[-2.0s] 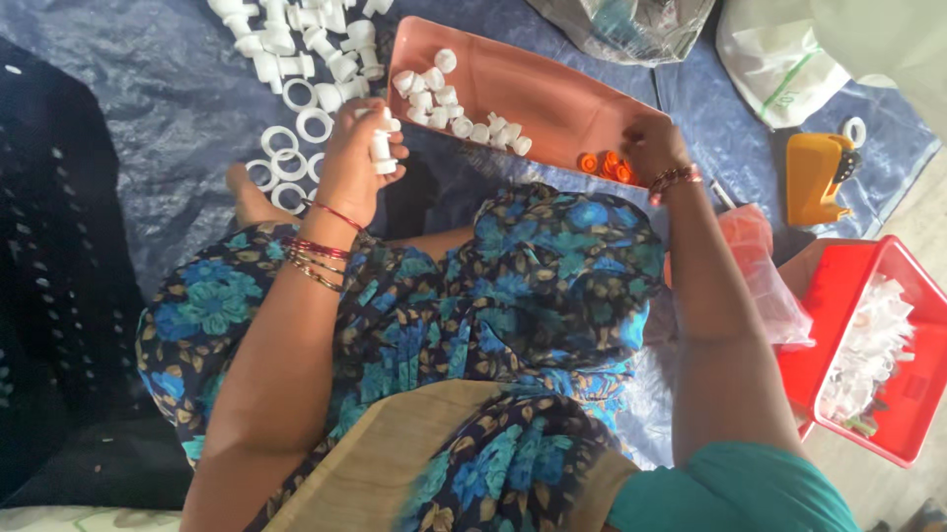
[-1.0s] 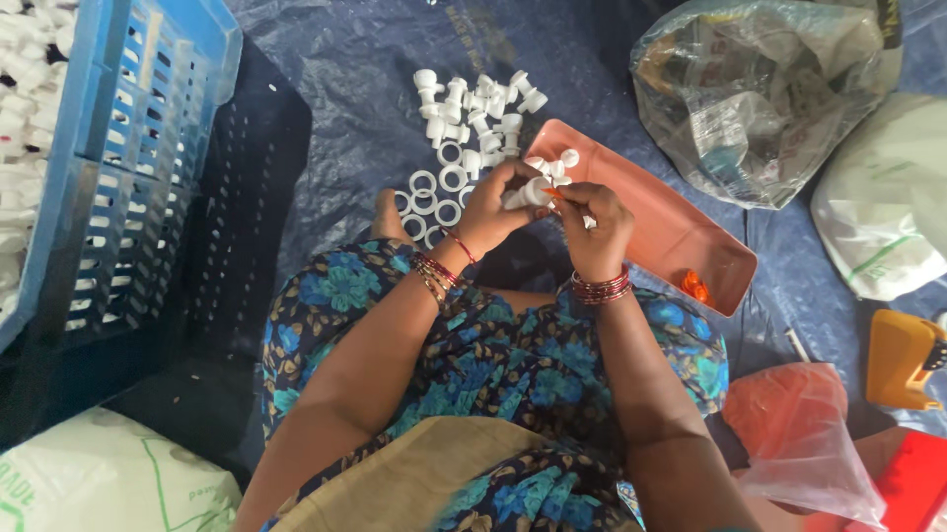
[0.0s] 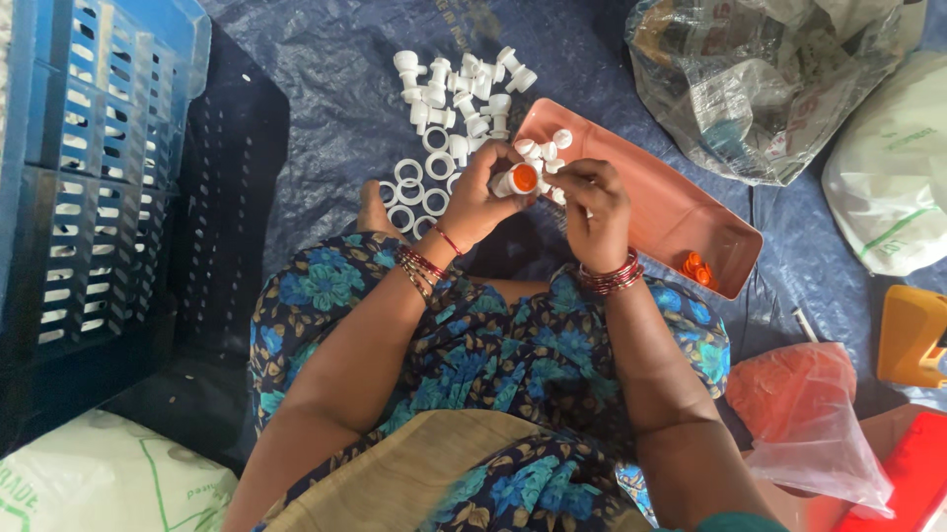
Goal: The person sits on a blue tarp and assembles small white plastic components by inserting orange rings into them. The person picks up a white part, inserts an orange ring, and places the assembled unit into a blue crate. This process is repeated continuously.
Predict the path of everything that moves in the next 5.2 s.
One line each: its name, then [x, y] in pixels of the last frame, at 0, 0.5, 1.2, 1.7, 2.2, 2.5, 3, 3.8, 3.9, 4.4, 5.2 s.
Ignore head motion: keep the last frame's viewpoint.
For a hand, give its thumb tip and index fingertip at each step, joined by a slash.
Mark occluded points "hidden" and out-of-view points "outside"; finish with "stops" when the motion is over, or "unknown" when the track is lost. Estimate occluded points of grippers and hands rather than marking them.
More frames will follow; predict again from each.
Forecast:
white plastic tap body: [509, 182] [503, 179] [492, 176] [491, 172] [484, 165] [483, 168] [462, 149] [458, 123] [466, 124] [492, 151] [496, 151]
orange ring insert: [524, 177] [515, 171] [503, 169] [503, 165] [492, 159] hidden hidden hidden hidden hidden hidden
small white plastic cap: hidden hidden [565, 135] [553, 114] [502, 152] [495, 165] [486, 136] hidden hidden hidden hidden
white plastic ring nut: hidden hidden hidden hidden hidden hidden hidden [506, 140] [521, 126] [501, 145] [508, 145]
left hand: [537, 201]/[519, 163] [528, 192]/[508, 155] [516, 189]/[498, 156] [515, 184]/[494, 148] [507, 180]/[486, 151] [500, 181]/[487, 152] [484, 150]/[476, 126] [470, 125]/[465, 105] [473, 131]/[471, 111] [493, 159]/[492, 135] [491, 161]/[494, 144]
right hand: [570, 191]/[548, 176] [598, 144]/[589, 132] [564, 134]/[569, 124] [564, 119]/[568, 115] [517, 159]/[518, 148] [514, 165]/[514, 154] [503, 152]/[502, 127] [511, 146]/[517, 134] [517, 142]/[522, 126] [502, 162]/[487, 129] [508, 162]/[496, 126]

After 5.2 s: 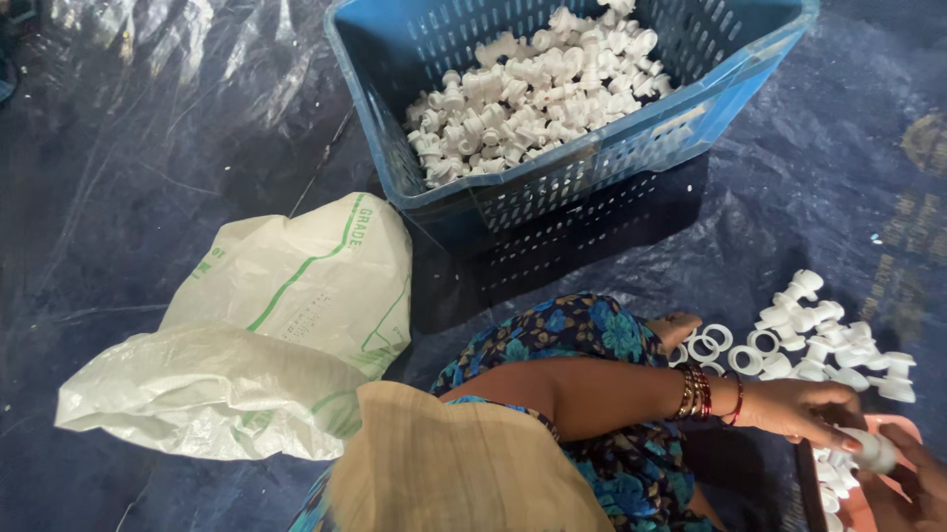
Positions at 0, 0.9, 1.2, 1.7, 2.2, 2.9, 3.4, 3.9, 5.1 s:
white plastic tap body: [861, 445] [890, 462] [885, 459] [877, 463] [864, 454] [860, 460] outside hidden hidden
white plastic ring nut: [880, 454] [896, 466] [886, 462] [891, 466] [871, 461] [865, 467] outside hidden hidden
left hand: [855, 447]/[858, 438] [877, 464]/[879, 447] [878, 458]/[874, 446] [883, 453]/[873, 446] [848, 462]/[856, 443] [866, 473]/[883, 449] [878, 428]/[848, 364] [844, 376]/[809, 342] [891, 424]/[872, 411]
right hand: [866, 463]/[883, 431] [913, 481]/[942, 446] [894, 473]/[911, 443] [907, 474]/[916, 452] [889, 459]/[901, 443] [874, 470]/[876, 455] outside [809, 335]/[824, 326] outside

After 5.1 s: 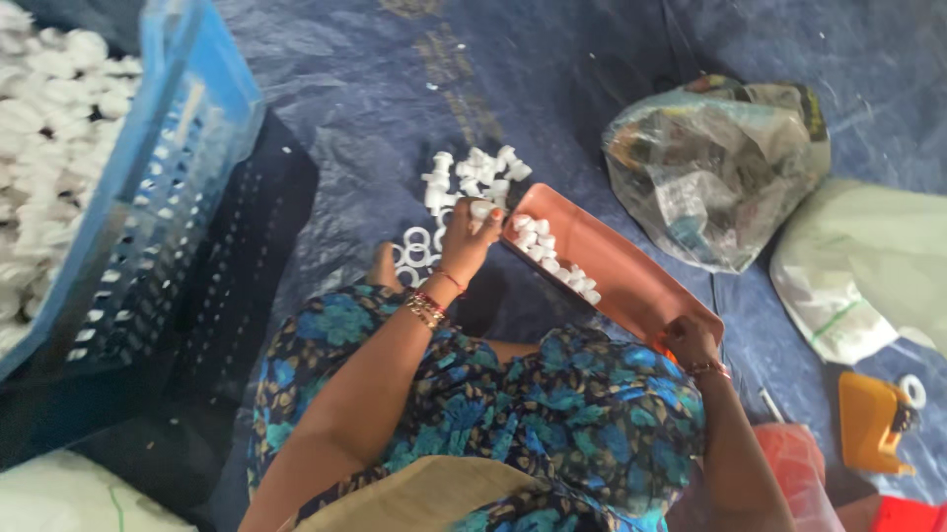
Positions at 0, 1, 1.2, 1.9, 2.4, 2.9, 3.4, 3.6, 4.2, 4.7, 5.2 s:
white plastic tap body: [481, 214] [519, 249] [517, 252] [518, 252] [514, 249] [517, 252] [517, 253] [516, 252] [511, 231] [458, 190] [518, 229]
small white plastic cap: hidden hidden hidden hidden hidden [563, 245] [534, 247] [532, 246] [533, 222] stops
left hand: [499, 213]/[489, 209] [534, 267]/[528, 235] [533, 273]/[528, 237] [536, 265]/[536, 233] [529, 256]/[525, 248] [529, 257]/[525, 248] [532, 266]/[531, 230] [531, 266]/[530, 232] [516, 239]/[513, 219] [471, 190]/[464, 181] [526, 236]/[521, 212]
right hand: [658, 330]/[663, 326] [548, 255]/[550, 245] [542, 258]/[542, 249] [568, 243]/[567, 237] [559, 267]/[561, 255] [569, 250]/[570, 235] [542, 254]/[544, 240] [536, 253]/[542, 240] [537, 239]/[531, 233] [456, 283]/[455, 270] [558, 224]/[565, 206]

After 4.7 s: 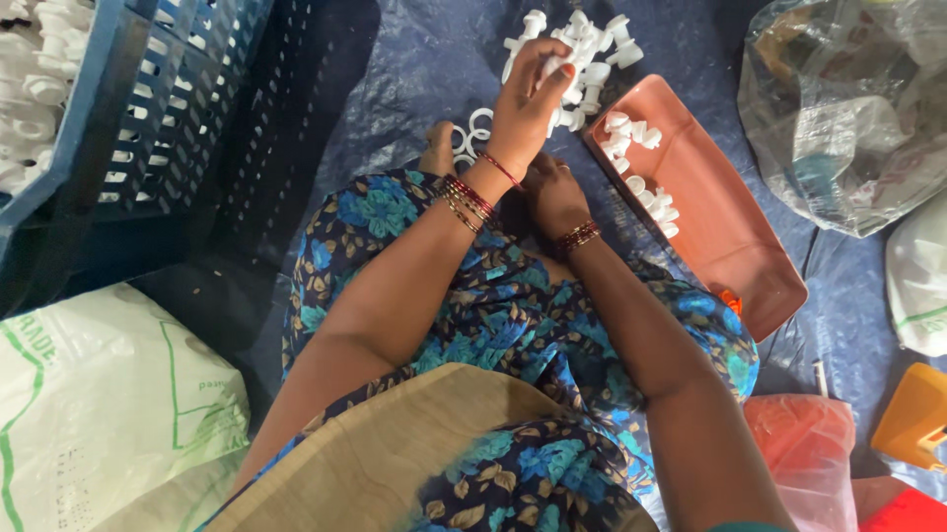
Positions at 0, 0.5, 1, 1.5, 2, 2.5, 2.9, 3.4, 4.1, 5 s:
white plastic tap body: [553, 71] [617, 141] [615, 150] [618, 151] [622, 153] [618, 151] [620, 151] [622, 159] [607, 170] [612, 132]
white plastic ring nut: hidden [676, 132] [635, 146] [633, 150] [633, 154] [632, 152] [630, 153] [634, 159] hidden hidden
left hand: [570, 73]/[565, 59] [624, 152]/[627, 117] [622, 168]/[620, 128] [624, 166]/[620, 133] [620, 170]/[618, 135] [621, 170]/[617, 134] [621, 172]/[614, 138] [614, 174]/[616, 146] [610, 181]/[612, 140] [596, 152]/[602, 109]
right hand: [520, 186]/[522, 171] [672, 145]/[688, 122] [630, 172]/[639, 124] [631, 171]/[641, 126] [637, 171]/[646, 115] [643, 170]/[655, 115] [636, 170]/[644, 120] [628, 178]/[633, 137] [616, 163]/[613, 151] [617, 142]/[617, 119]

